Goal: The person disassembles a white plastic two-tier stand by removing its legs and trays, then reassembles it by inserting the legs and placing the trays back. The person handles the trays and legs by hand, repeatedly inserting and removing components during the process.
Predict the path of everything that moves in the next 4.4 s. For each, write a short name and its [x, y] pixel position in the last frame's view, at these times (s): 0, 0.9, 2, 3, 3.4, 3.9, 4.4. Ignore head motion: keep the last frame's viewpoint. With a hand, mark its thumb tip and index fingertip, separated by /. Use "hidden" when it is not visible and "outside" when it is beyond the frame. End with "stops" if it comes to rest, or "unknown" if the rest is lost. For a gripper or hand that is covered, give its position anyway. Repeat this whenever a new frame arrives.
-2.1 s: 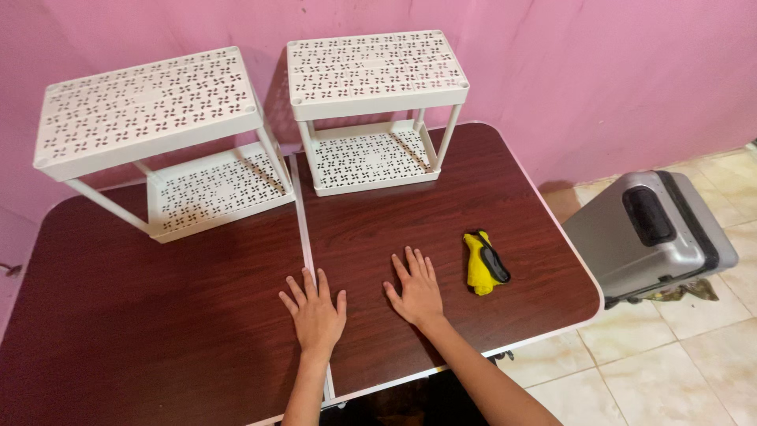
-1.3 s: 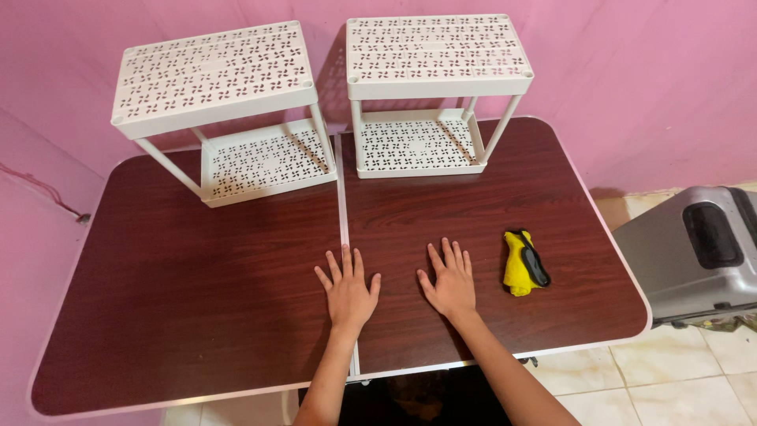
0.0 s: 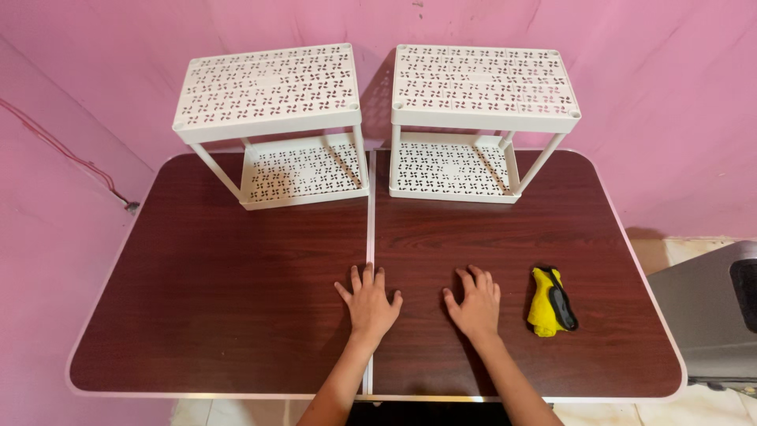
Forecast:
white plastic two-tier stand: [471, 124] [474, 125] [453, 212] [436, 218] [436, 220] [431, 224] [438, 217]
white plastic leg: [395, 154] [400, 150] [353, 258] [344, 265] [344, 265] [342, 270] [362, 238]
left hand: [398, 293]/[378, 271] [408, 178]/[395, 159] [359, 264]/[364, 256] [354, 286]/[349, 277] [353, 288]/[348, 279] [353, 288]/[350, 275] [328, 261]/[329, 246]
right hand: [447, 291]/[461, 270] [525, 174]/[550, 154] [535, 253]/[530, 244] [496, 280]/[499, 266] [521, 288]/[540, 273] [478, 256]/[482, 218] [527, 262]/[548, 234]

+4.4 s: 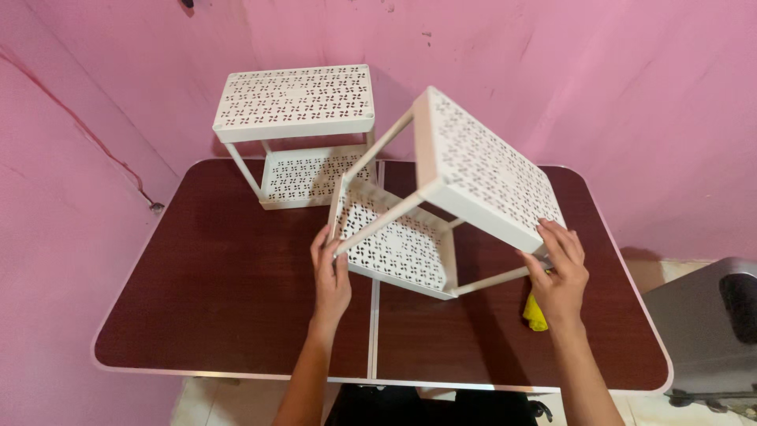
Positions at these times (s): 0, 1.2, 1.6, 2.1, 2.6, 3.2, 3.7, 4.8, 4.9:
white plastic two-tier stand: [444, 207] [479, 218] [474, 216] [476, 218] [478, 213] [476, 208] [472, 213] [467, 204] [468, 206]
white plastic leg: [378, 224] [481, 233] [479, 231] [481, 233] [484, 232] [482, 223] [477, 210] [470, 219] [469, 221]
white plastic leg: [378, 146] [475, 147] [478, 144] [480, 146] [474, 144] [468, 135] [468, 137] [479, 135] [480, 137]
left hand: [344, 251]/[346, 238] [409, 238]/[404, 207] [402, 229]/[399, 201] [400, 230]/[399, 203] [404, 233]/[397, 203] [403, 222]/[400, 198] [410, 227]/[400, 190] [549, 220]/[543, 217] [556, 222]/[540, 226]
right hand: [520, 254]/[537, 227] [469, 256]/[462, 230] [400, 229]/[404, 210] [401, 231]/[408, 215] [396, 234]/[412, 222] [410, 233]/[412, 220] [413, 216]/[418, 199] [563, 236]/[574, 201] [562, 237]/[573, 203]

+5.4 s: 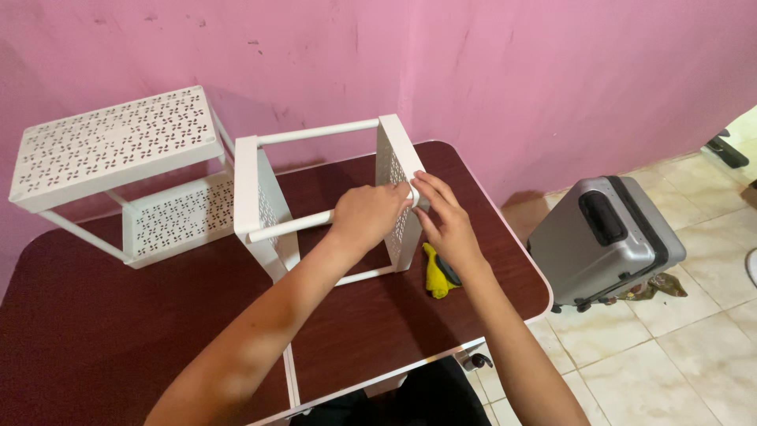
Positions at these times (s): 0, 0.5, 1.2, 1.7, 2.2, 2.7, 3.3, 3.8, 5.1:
white plastic two-tier stand: [331, 201] [334, 202] [338, 202] [339, 201] [341, 200] [349, 198] stops
white plastic leg: [331, 217] [329, 213] [331, 212] [332, 213] [319, 212] [279, 277] [231, 355] [215, 328] [172, 332]
white plastic leg: [318, 131] [323, 130] [328, 127] [329, 126] [331, 126] [331, 121] stops
left hand: [408, 204]/[396, 198] [410, 200]/[405, 199] [409, 206]/[397, 196] [410, 199]/[397, 212] [398, 209]/[389, 199] [341, 222]/[356, 179] [229, 303]/[200, 267] [226, 328]/[215, 311] [206, 321]/[175, 302]
right hand: [416, 212]/[412, 180] [415, 214]/[412, 182] [417, 213]/[414, 182] [417, 214]/[415, 183] [420, 212]/[418, 179] [419, 209]/[416, 173] [287, 340]/[276, 320] [225, 350]/[231, 347] [344, 320]/[335, 315]

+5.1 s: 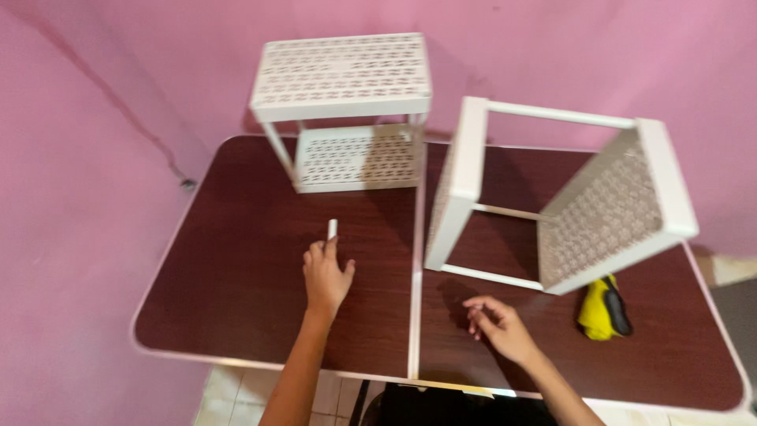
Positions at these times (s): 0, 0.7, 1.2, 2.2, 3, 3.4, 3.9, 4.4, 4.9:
white plastic two-tier stand: [546, 199] [535, 201] [534, 223] [519, 238] [524, 237] [524, 239] [523, 241] [506, 236] [507, 237]
white plastic leg: [561, 115] [552, 118] [539, 138] [535, 153] [541, 148] [543, 150] [546, 148] [517, 148] [519, 152]
left hand: [351, 262]/[332, 236] [484, 146]/[459, 121] [471, 187]/[445, 139] [468, 142]/[464, 137] [467, 138]/[462, 132] [469, 138]/[443, 103] [475, 142]/[455, 109] [605, 175]/[601, 158] [623, 168]/[614, 167]
right hand: [473, 314]/[464, 305] [686, 216]/[707, 190] [645, 235]/[661, 193] [479, 149]/[475, 150] [484, 137]/[474, 133] [488, 143]/[481, 125] [512, 139]/[503, 115] [623, 193]/[659, 152] [626, 197]/[660, 163]

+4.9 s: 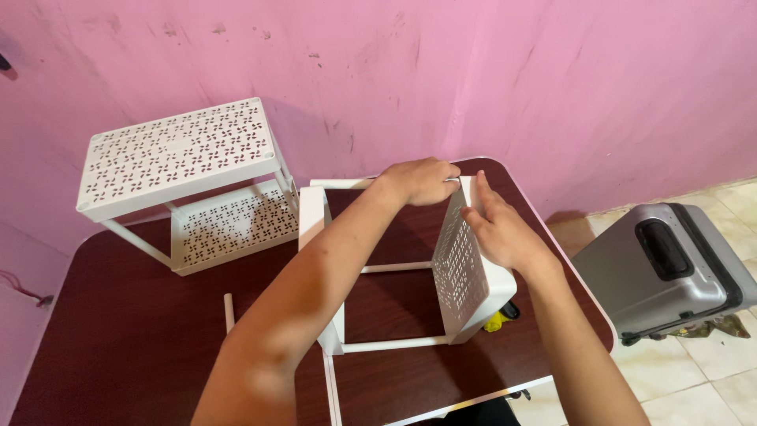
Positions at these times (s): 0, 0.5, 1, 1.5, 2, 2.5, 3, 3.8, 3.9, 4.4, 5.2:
white plastic leg: [386, 183] [387, 182] [387, 183] [386, 183] [387, 182] [387, 183] [387, 180] [383, 178] [370, 155] [333, 115] [226, 365]
left hand: [457, 185]/[454, 183] [460, 188]/[448, 181] [458, 190]/[454, 186] [459, 190]/[448, 193] [459, 192]/[454, 192] [460, 193]/[448, 190] [460, 192]/[456, 187] [456, 188]/[442, 189] [441, 185]/[426, 177] [367, 96]/[379, 70] [224, 321]/[221, 326]
right hand: [465, 211]/[484, 173] [468, 208]/[486, 172] [467, 210]/[486, 175] [466, 211]/[487, 175] [468, 210]/[488, 174] [468, 210]/[489, 175] [471, 211]/[490, 174] [467, 210]/[486, 173] [471, 210]/[490, 173] [472, 197]/[489, 164] [274, 397]/[266, 374]

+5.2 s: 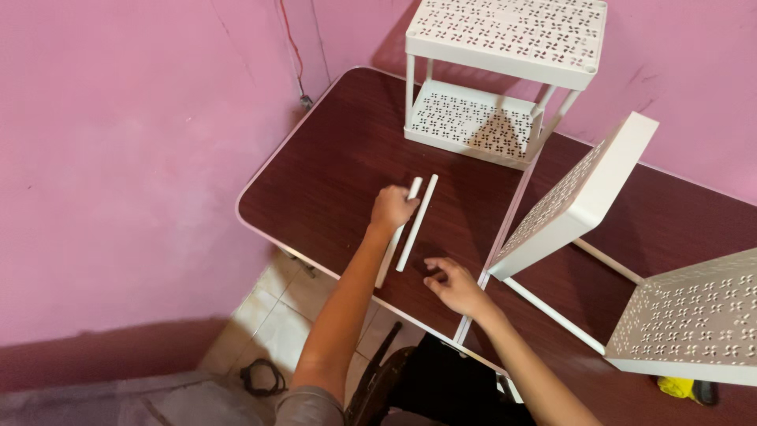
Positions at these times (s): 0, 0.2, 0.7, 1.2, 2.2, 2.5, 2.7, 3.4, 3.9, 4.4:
white plastic two-tier stand: [633, 263] [633, 263] [633, 263] [633, 263] [633, 263] [622, 266] [615, 263] [639, 275] [633, 281] [647, 300]
white plastic leg: [397, 232] [399, 235] [404, 226] [403, 217] [415, 229] stops
left hand: [418, 200]/[411, 201] [411, 204]/[402, 201] [412, 209]/[403, 193] [410, 210]/[405, 195] [492, 292]/[493, 246] [508, 296]/[498, 262] [506, 289]/[497, 269] [537, 283]/[536, 245] [548, 273]/[552, 230] [559, 282]/[563, 232]
right hand: [425, 280]/[425, 260] [412, 271]/[423, 244] [392, 276]/[407, 238] [391, 270]/[406, 233] [594, 395]/[592, 393] [627, 400]/[657, 396] [612, 384]/[654, 365] [666, 392]/[698, 366] [707, 397]/[706, 367] [744, 406]/outside

